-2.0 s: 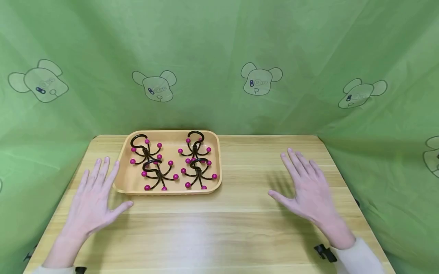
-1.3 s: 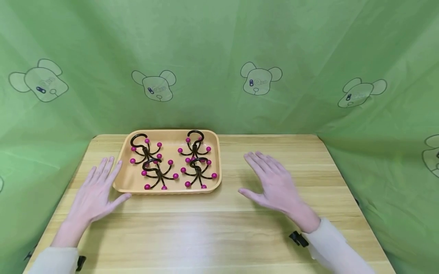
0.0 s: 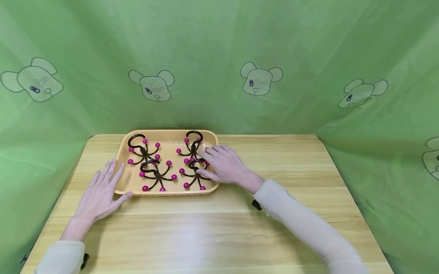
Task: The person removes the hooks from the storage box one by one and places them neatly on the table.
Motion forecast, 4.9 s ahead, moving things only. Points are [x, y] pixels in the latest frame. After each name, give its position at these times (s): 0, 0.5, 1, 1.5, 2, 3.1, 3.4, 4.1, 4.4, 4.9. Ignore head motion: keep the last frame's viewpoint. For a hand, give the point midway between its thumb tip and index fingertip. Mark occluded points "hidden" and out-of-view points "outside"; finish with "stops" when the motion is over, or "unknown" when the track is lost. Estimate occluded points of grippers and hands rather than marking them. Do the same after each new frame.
black hook hanger with pink ball tips: [197, 173] [197, 172] [198, 172] [198, 169] [204, 165] [235, 158] [240, 155] [239, 152] stops
right hand: [210, 162] [209, 162] [209, 161] [212, 157] [218, 153] [252, 143] [255, 140] [253, 138] stops

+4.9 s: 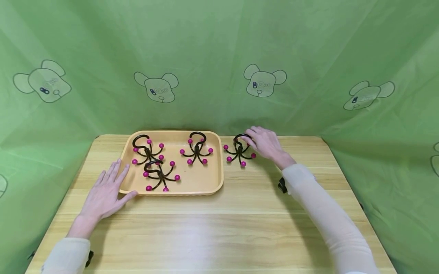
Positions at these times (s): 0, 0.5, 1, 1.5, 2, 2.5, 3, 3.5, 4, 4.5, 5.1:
right hand: [254, 137] [253, 136] [251, 132] [234, 132] [218, 134] [212, 134] [209, 133] [208, 131] [206, 132] [208, 138] [208, 138]

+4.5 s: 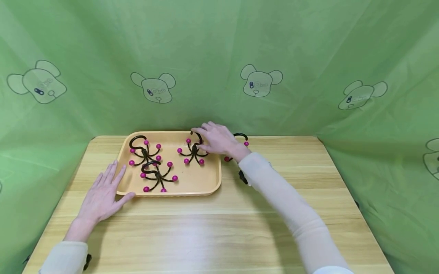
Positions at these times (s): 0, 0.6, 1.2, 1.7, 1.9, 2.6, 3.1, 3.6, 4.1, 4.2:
black hook hanger with pink ball tips: [194, 149] [194, 150] [195, 150] [199, 147] [200, 146] [206, 147] [217, 152] [233, 157] [250, 164] [251, 164]
right hand: [206, 138] [206, 138] [208, 136] [210, 134] [212, 133] [220, 136] [234, 142] [252, 146] [270, 152] [272, 152]

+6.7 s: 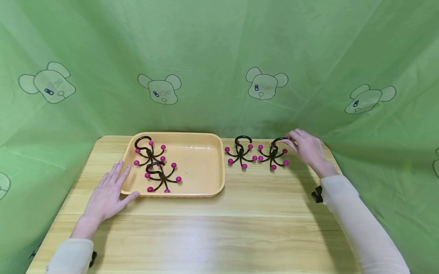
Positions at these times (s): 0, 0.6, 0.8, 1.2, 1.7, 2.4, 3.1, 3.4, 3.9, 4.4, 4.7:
right hand: [294, 141] [293, 140] [293, 139] [284, 135] [264, 136] [231, 144] [199, 155] [188, 159] [172, 163] [165, 164] [164, 165]

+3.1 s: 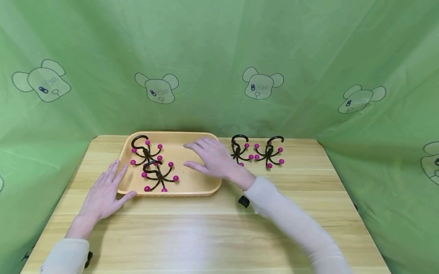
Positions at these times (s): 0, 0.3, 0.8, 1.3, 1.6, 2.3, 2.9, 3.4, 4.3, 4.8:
black hook hanger with pink ball tips: [160, 176] [160, 176] [160, 176] [160, 176] [160, 175] [160, 175] [162, 175] [167, 174] [175, 172] [187, 172]
right hand: [196, 154] [186, 158] [169, 162] [162, 164] [161, 164] [162, 167] [167, 167] [172, 166] [183, 160] [197, 159]

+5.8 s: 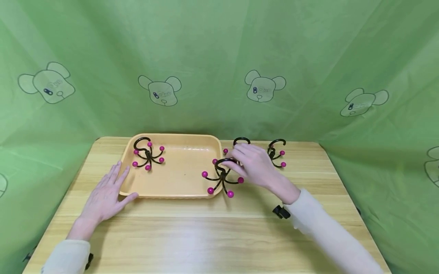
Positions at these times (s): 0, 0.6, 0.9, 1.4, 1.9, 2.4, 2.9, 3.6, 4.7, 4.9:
black hook hanger with pink ball tips: [223, 176] [237, 178] [244, 179] [244, 184] [242, 184] stops
right hand: [236, 161] [252, 164] [258, 167] [257, 171] [254, 170] [253, 169] [253, 168] [228, 166] [176, 158] [169, 155]

